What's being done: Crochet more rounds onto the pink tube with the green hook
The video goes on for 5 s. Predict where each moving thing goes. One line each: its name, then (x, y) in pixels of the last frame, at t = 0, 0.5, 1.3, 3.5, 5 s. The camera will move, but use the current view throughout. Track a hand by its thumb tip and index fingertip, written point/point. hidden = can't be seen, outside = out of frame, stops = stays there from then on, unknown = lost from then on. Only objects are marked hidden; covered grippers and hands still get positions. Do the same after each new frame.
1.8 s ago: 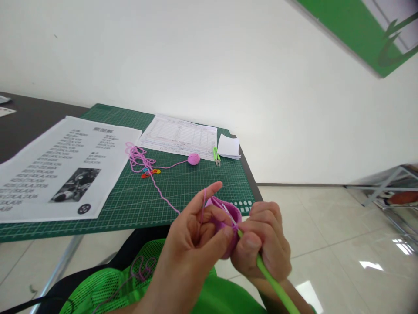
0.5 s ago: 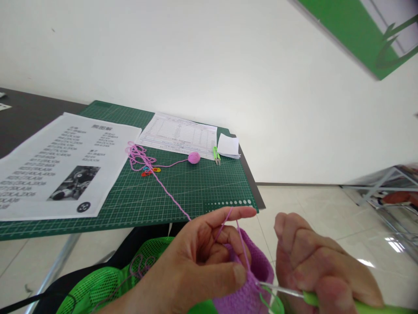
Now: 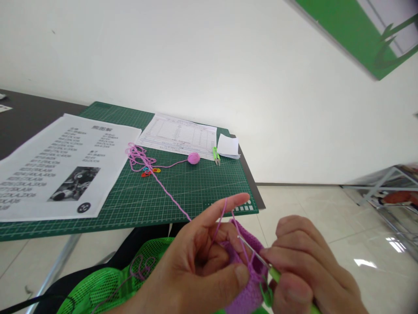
pink crocheted tube: (248, 275) (241, 265) (246, 277) (240, 256) (231, 264)
green crochet hook: (278, 277) (274, 281) (282, 284) (271, 276) (276, 298)
pink yarn strand: (178, 204) (174, 205) (172, 207) (177, 211) (163, 204)
left hand: (256, 266)/(243, 201) (259, 259)/(225, 177) (249, 255)/(239, 190) (246, 253)/(247, 197) (236, 244)/(229, 197)
right hand: (280, 271)/(267, 271) (270, 313)/(253, 256) (300, 301)/(258, 271) (261, 256)/(262, 285) (276, 290)/(258, 292)

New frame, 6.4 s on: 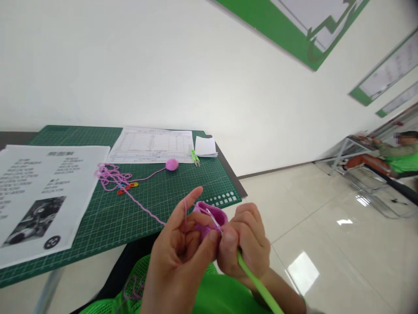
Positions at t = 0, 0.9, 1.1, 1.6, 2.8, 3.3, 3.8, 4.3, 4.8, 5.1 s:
pink crocheted tube: (210, 222) outside outside hidden hidden hidden hidden hidden hidden hidden
green crochet hook: (247, 269) outside outside hidden hidden hidden hidden outside hidden hidden
pink yarn strand: (150, 214) (154, 289) outside hidden hidden hidden hidden hidden hidden hidden
left hand: (220, 222)/(196, 189) outside/(236, 285) outside unknown
right hand: (230, 225)/(221, 244) outside outside unknown

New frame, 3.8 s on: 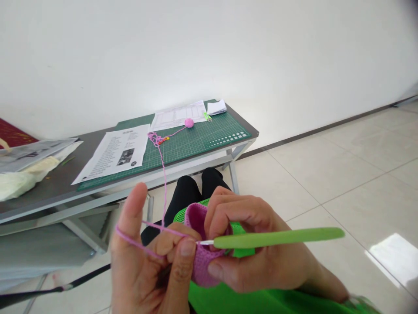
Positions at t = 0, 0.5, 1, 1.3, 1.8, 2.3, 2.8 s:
pink crocheted tube: (204, 249) (195, 245) (186, 267) (185, 270) (176, 279) stops
green crochet hook: (271, 238) (245, 221) (236, 226) (235, 228) (229, 231) (224, 225) (221, 217)
pink yarn strand: (163, 186) (159, 184) (148, 184) (148, 185) (144, 180) (143, 180) (146, 179)
right hand: (207, 271)/(226, 259) (199, 253)/(211, 251) (198, 293)/(218, 260) (197, 309)/(221, 265) outside/(197, 295) (196, 295)/(165, 252) outside/(170, 288)

